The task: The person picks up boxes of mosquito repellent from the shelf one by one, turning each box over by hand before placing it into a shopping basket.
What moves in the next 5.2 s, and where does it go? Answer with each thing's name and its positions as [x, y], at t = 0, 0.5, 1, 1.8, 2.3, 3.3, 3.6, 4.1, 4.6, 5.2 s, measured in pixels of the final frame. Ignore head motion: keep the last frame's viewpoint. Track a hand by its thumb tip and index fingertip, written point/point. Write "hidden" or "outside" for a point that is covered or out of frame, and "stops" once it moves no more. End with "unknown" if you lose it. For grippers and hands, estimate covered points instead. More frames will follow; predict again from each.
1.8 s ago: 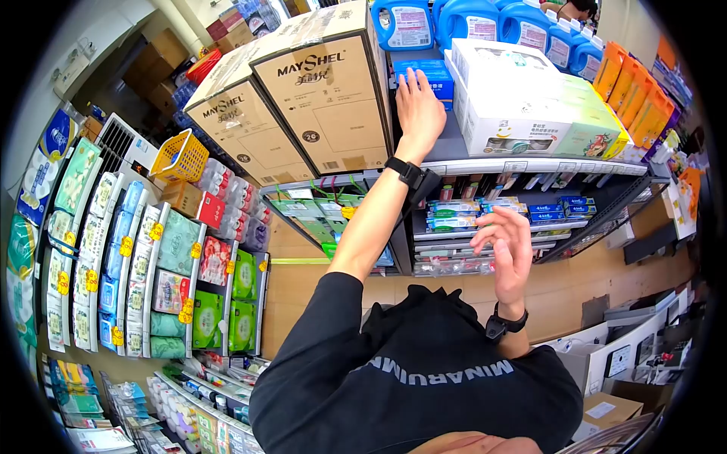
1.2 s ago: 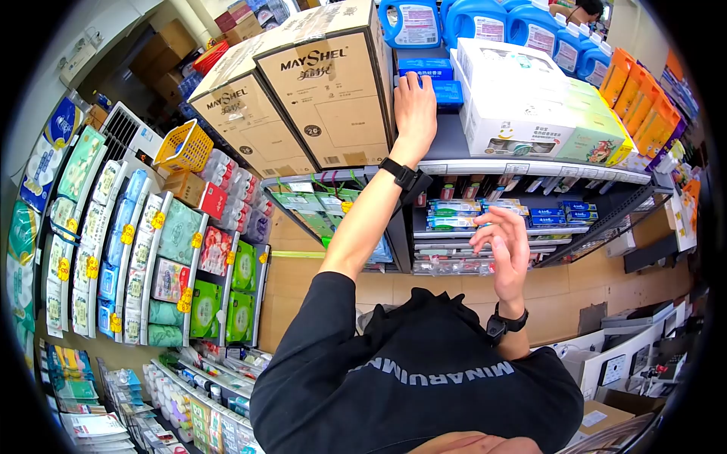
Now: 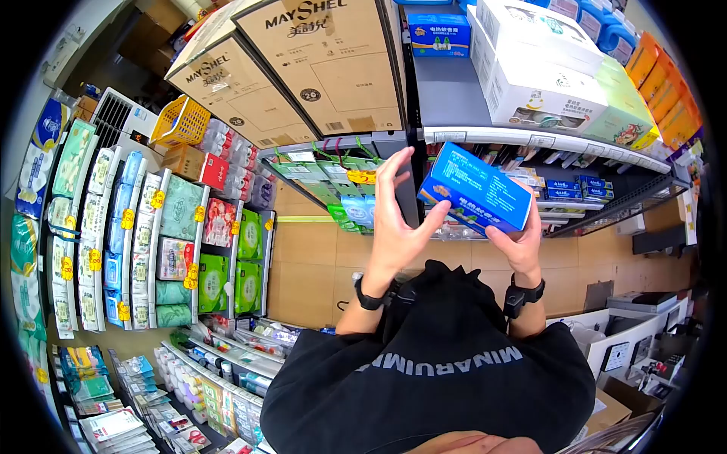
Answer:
blue mosquito repellent box: [475, 191] [475, 204] [467, 207] [470, 213] [457, 208] [463, 233] [465, 232] [447, 227] [331, 234] [196, 249]
left hand: [443, 201]/[409, 154] [442, 228]/[423, 175] [448, 223]/[437, 184] [454, 227]/[446, 192] [442, 231]/[411, 182] [435, 240]/[409, 172] [438, 250]/[431, 191] [419, 244]/[409, 195] [298, 242]/[279, 219] [180, 265]/[177, 258]
right hand: [488, 228]/[508, 180] [489, 236]/[507, 184] [472, 234]/[505, 183] [464, 235]/[488, 192] [485, 215]/[502, 172] [468, 210]/[448, 204] [474, 220]/[445, 226] [450, 219]/[427, 219] [350, 211]/[345, 224] [202, 223]/[204, 216]

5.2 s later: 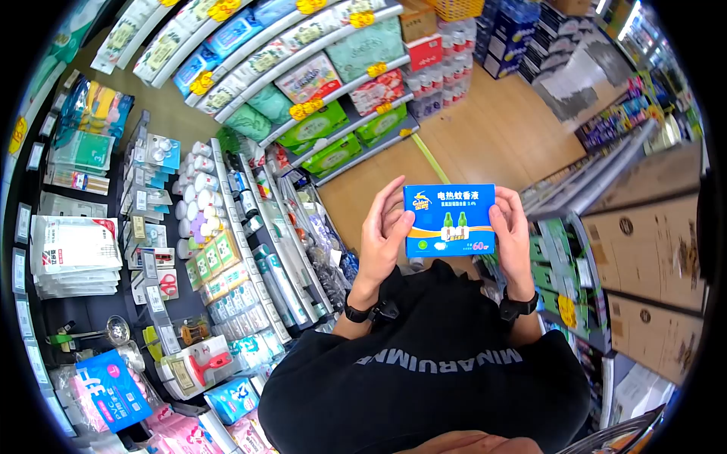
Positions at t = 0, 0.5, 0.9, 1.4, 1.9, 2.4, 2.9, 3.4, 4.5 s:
blue mosquito repellent box: [450, 220] [411, 95] [438, 19] outside outside outside outside outside outside
left hand: [412, 213]/[401, 180] [378, 99]/[365, 91] [411, 15]/[402, 11] outside outside outside outside outside outside
right hand: [489, 208]/[488, 191] [440, 71]/[441, 67] [462, 9]/[463, 10] outside outside outside outside outside outside

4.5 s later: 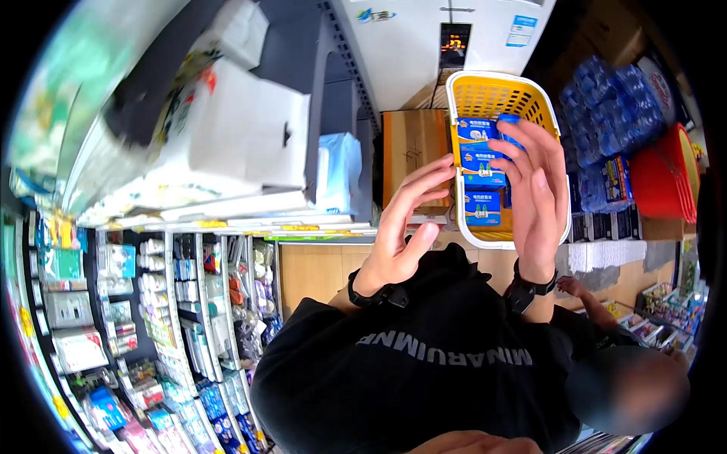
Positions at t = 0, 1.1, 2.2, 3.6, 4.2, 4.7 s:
left hand: [436, 226]/[442, 169] [239, 449]/[218, 421] outside outside outside outside
right hand: [531, 165]/[518, 122] [217, 413]/[207, 391] outside outside outside outside

